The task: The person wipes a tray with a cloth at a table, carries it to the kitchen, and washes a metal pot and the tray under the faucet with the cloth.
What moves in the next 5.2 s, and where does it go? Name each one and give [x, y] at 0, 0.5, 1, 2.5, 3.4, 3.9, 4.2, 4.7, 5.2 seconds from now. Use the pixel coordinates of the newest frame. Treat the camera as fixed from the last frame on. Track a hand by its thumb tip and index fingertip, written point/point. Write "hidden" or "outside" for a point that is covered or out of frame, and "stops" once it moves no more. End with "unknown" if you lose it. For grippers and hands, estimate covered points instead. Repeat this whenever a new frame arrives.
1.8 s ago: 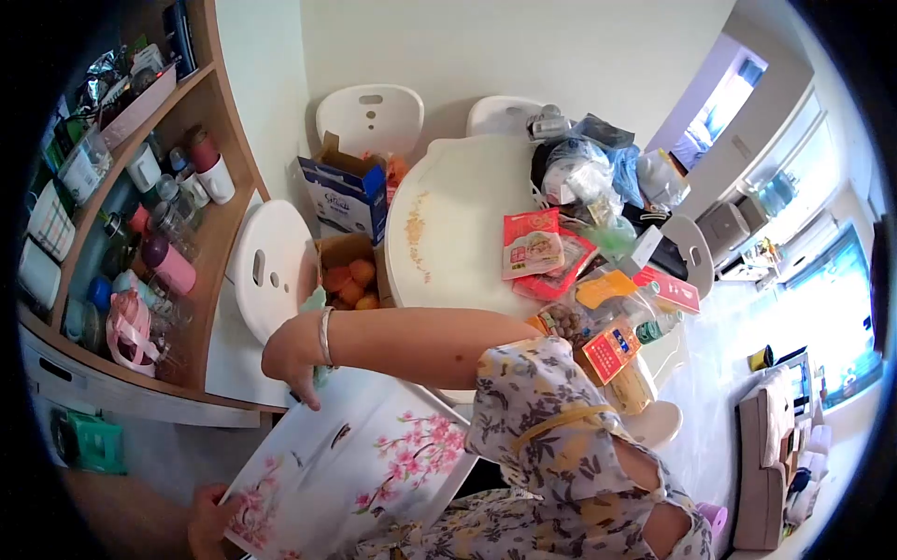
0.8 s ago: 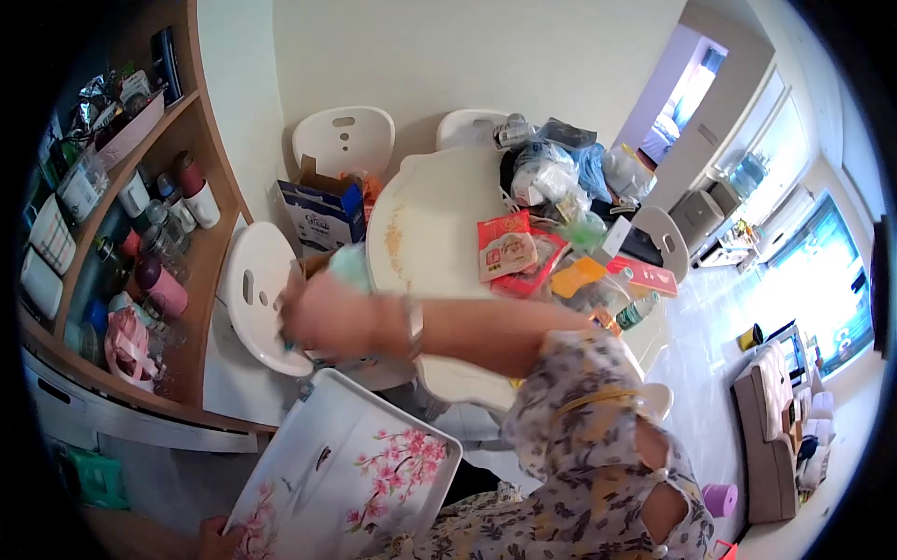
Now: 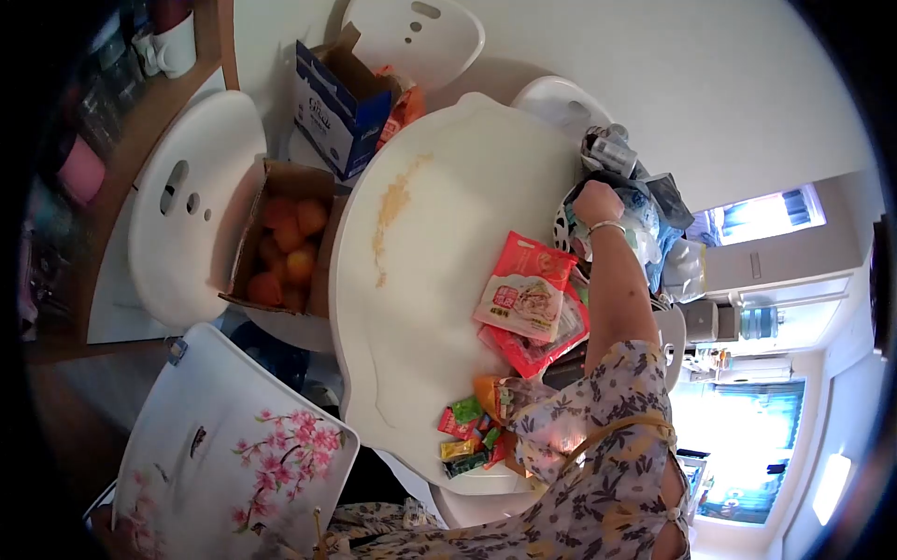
white tray with pink blossoms: [231, 448] [226, 452] [216, 455] [230, 425] [218, 517] [187, 490] [108, 411] hidden hidden
green cloth: hidden hidden [211, 276] hidden [509, 204] [244, 447] [145, 372] [51, 184] [46, 203]
small blue wrapper: [177, 350] [177, 335] [174, 319] [587, 258] hidden hidden hidden hidden hidden
left hand: [115, 521]/[108, 505] [128, 525]/[109, 504] [111, 498]/[108, 494] [119, 514]/[113, 502] outside [179, 544]/[181, 540] [109, 478]/[123, 485] unknown
right hand: [585, 198]/[587, 195] [562, 212]/[576, 207] [210, 305]/[182, 257] [596, 266]/[601, 263] [485, 162]/[470, 152] [206, 377]/[218, 379] [131, 307]/[144, 323] [51, 174]/[54, 179] [43, 214]/[51, 188]

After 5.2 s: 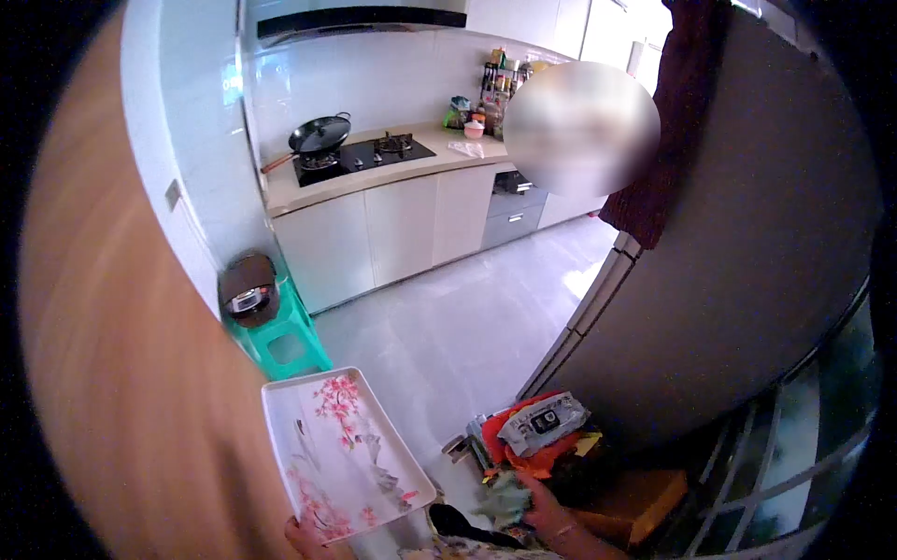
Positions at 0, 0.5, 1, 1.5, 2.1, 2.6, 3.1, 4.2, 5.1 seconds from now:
white tray with pink blossoms: [343, 455] [346, 301] [492, 200] [513, 173] [440, 195] [449, 202] [477, 219] [513, 137] [505, 145]
green cloth: [502, 498] [442, 336] [539, 369] [560, 275] [463, 418] [502, 353] [507, 398] [577, 179] [561, 163]
left hand: [307, 504]/[308, 500] [281, 367]/[281, 371] [413, 238]/[414, 241] [428, 210]/[429, 213] [391, 226]/[397, 226] [395, 221]/[402, 220] [402, 243]/[409, 239] [461, 179]/[455, 186] [469, 186]/[467, 194]
right hand: [505, 517]/[507, 480] [452, 321]/[454, 315] [561, 360]/[560, 361] [571, 274]/[576, 269] [494, 420]/[497, 417] [516, 351]/[524, 345] [530, 389]/[522, 387] [578, 165]/[571, 170] [555, 149]/[551, 154]

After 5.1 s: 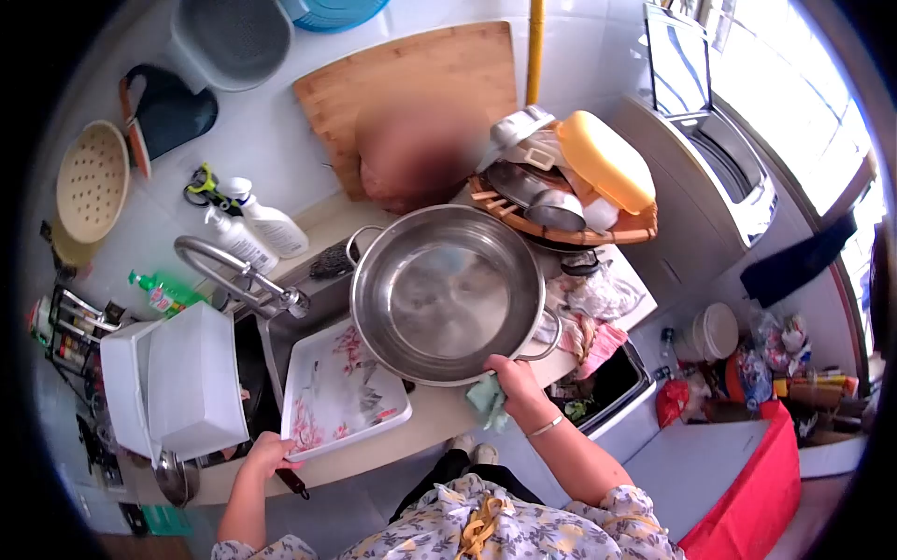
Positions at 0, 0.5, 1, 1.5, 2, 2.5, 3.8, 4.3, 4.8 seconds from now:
white tray with pink blossoms: [343, 388] [347, 408] [347, 408] hidden hidden hidden [306, 387] [293, 373] [279, 376]
green cloth: [488, 400] [472, 425] [475, 460] [537, 517] outside outside [446, 403] [269, 310] [286, 304]
steel two-handled pot: [447, 294] [452, 314] [465, 346] [571, 396] [748, 530] outside hidden hidden hidden
faucet lever: [249, 291] [249, 291] [249, 291] [249, 291] [249, 291] [249, 291] [249, 291] [262, 282] [278, 273]
left hand: [294, 442]/[299, 444] [333, 374]/[333, 363] [378, 369]/[386, 353] [466, 389]/[463, 373] [712, 513]/[718, 496] [746, 536]/[747, 532] [358, 448]/[348, 428] [352, 443]/[352, 427] [348, 440]/[349, 426]
right hand: [487, 363]/[482, 365] [481, 393]/[480, 384] [486, 430]/[484, 421] [561, 493]/[557, 487] outside outside [470, 364]/[448, 358] [265, 285]/[269, 270] [280, 276]/[281, 268]

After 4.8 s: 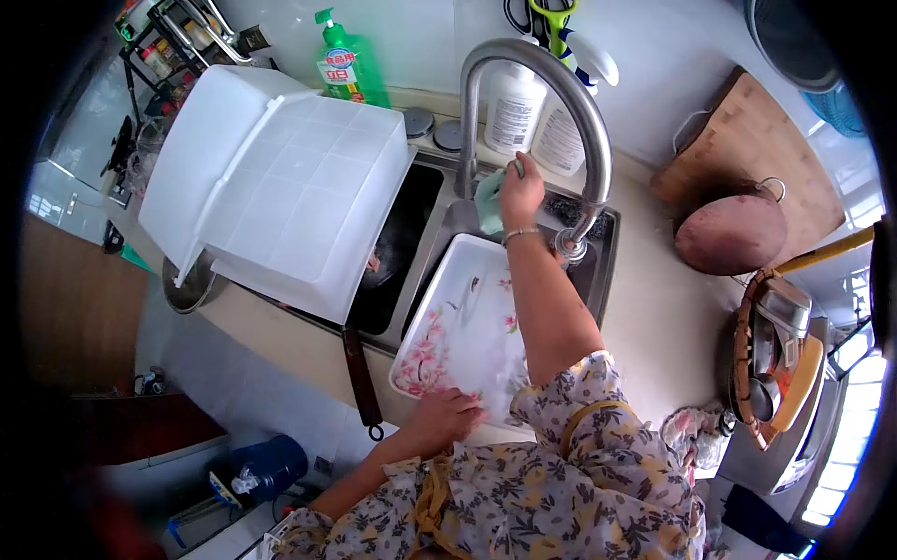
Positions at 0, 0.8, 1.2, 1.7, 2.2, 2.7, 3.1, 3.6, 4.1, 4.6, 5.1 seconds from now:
white tray with pink blossoms: [462, 329] [472, 318] [482, 323] [466, 318] [481, 321] [487, 325] [486, 322] [494, 334] [500, 329] [491, 347] [483, 349]
green cloth: [489, 203] [489, 256] [486, 327] [469, 257] [532, 310] [450, 288] [523, 283] [483, 374] [541, 286] [473, 324] [529, 352]
left hand: [469, 426]/[481, 414] [468, 416]/[469, 399] [475, 419]/[466, 401] [467, 417]/[460, 406] [470, 420]/[468, 402] [473, 418]/[462, 405] [473, 420]/[461, 405] [482, 417]/[453, 348] [444, 374]/[425, 332] [405, 345]/[404, 329] [442, 303]/[439, 267]
right hand: [509, 170]/[515, 161] [480, 267]/[471, 260] [480, 365]/[460, 346] [454, 273]/[452, 255] [529, 312]/[522, 307] [446, 309]/[434, 298] [521, 295]/[521, 284] [502, 418]/[483, 411] [530, 308]/[534, 293] [482, 345]/[463, 337] [532, 336]/[525, 316]

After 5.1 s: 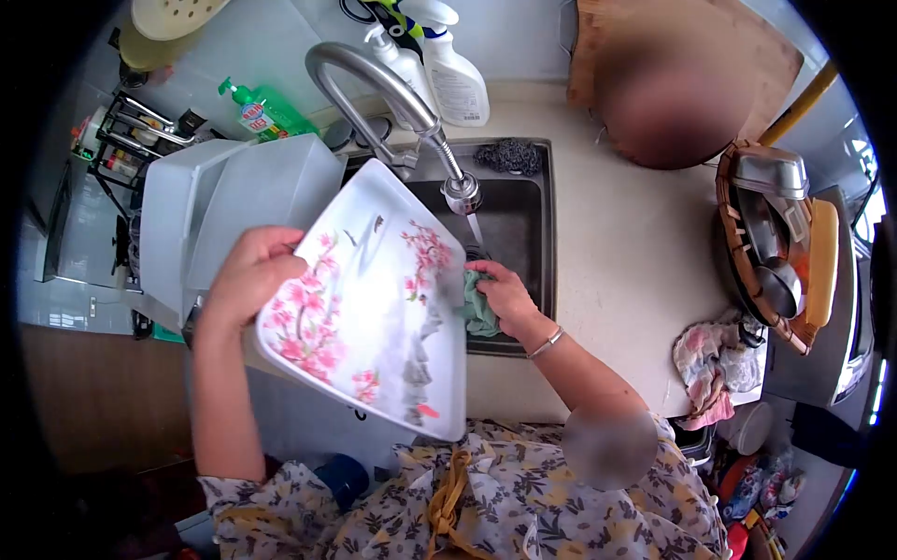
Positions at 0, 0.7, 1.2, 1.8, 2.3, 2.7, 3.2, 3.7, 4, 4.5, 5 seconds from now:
white tray with pink blossoms: [376, 301] [330, 316] [431, 273] [433, 298] [414, 298] [418, 293] [411, 290] [412, 289] [408, 288] [401, 299] [428, 298]
green cloth: [479, 304] [401, 271] [440, 274] [478, 277] [468, 230] [392, 288] [426, 276] [476, 223] [459, 301] [476, 323] [496, 276]
left hand: [302, 265]/[309, 242] [302, 263]/[338, 223] [471, 306]/[465, 289] [520, 349]/[514, 332] [421, 348]/[408, 329] [423, 349]/[414, 332] [422, 348]/[412, 332] [418, 346]/[410, 328] [413, 344]/[402, 316] [401, 348]/[378, 313] [398, 370]/[396, 346]
right hand: [477, 287]/[465, 269] [420, 205]/[384, 237] [500, 229]/[476, 240] [487, 289]/[471, 275] [464, 238]/[462, 228] [406, 299]/[388, 292] [429, 293]/[417, 275] [485, 233]/[482, 225] [471, 322]/[459, 293] [496, 343]/[472, 321] [505, 270]/[495, 261]

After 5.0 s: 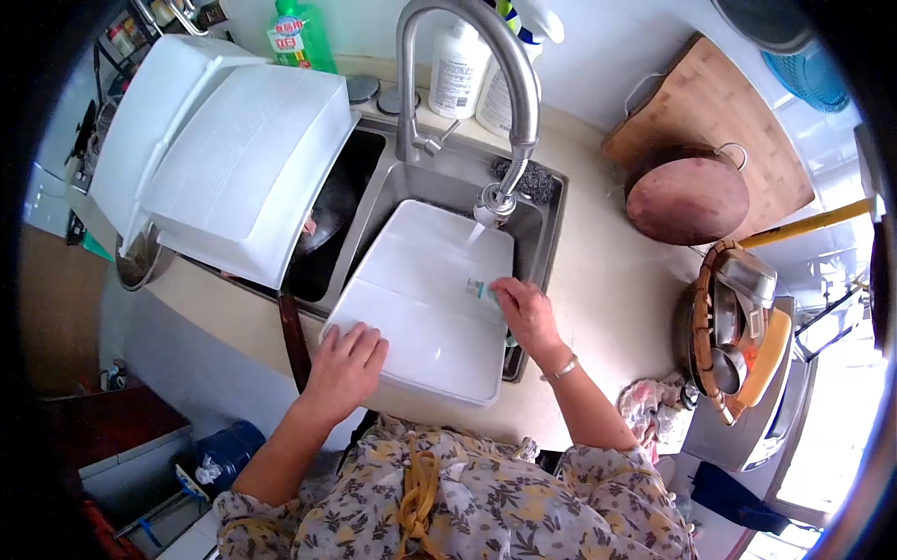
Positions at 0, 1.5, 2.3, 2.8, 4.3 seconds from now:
white tray with pink blossoms: [425, 301] [526, 176] [314, 343] [381, 306] [402, 288]
green cloth: [498, 297] [562, 325] [563, 297] [447, 293] [415, 209]
left hand: [373, 369]/[379, 344] [338, 265]/[324, 226] [125, 429]/[107, 376] [306, 358]/[289, 332] [400, 376]/[372, 357]
right hand: [508, 294]/[500, 283] [594, 277]/[579, 265] [588, 270]/[566, 261] [451, 302]/[446, 272] [406, 236]/[388, 231]

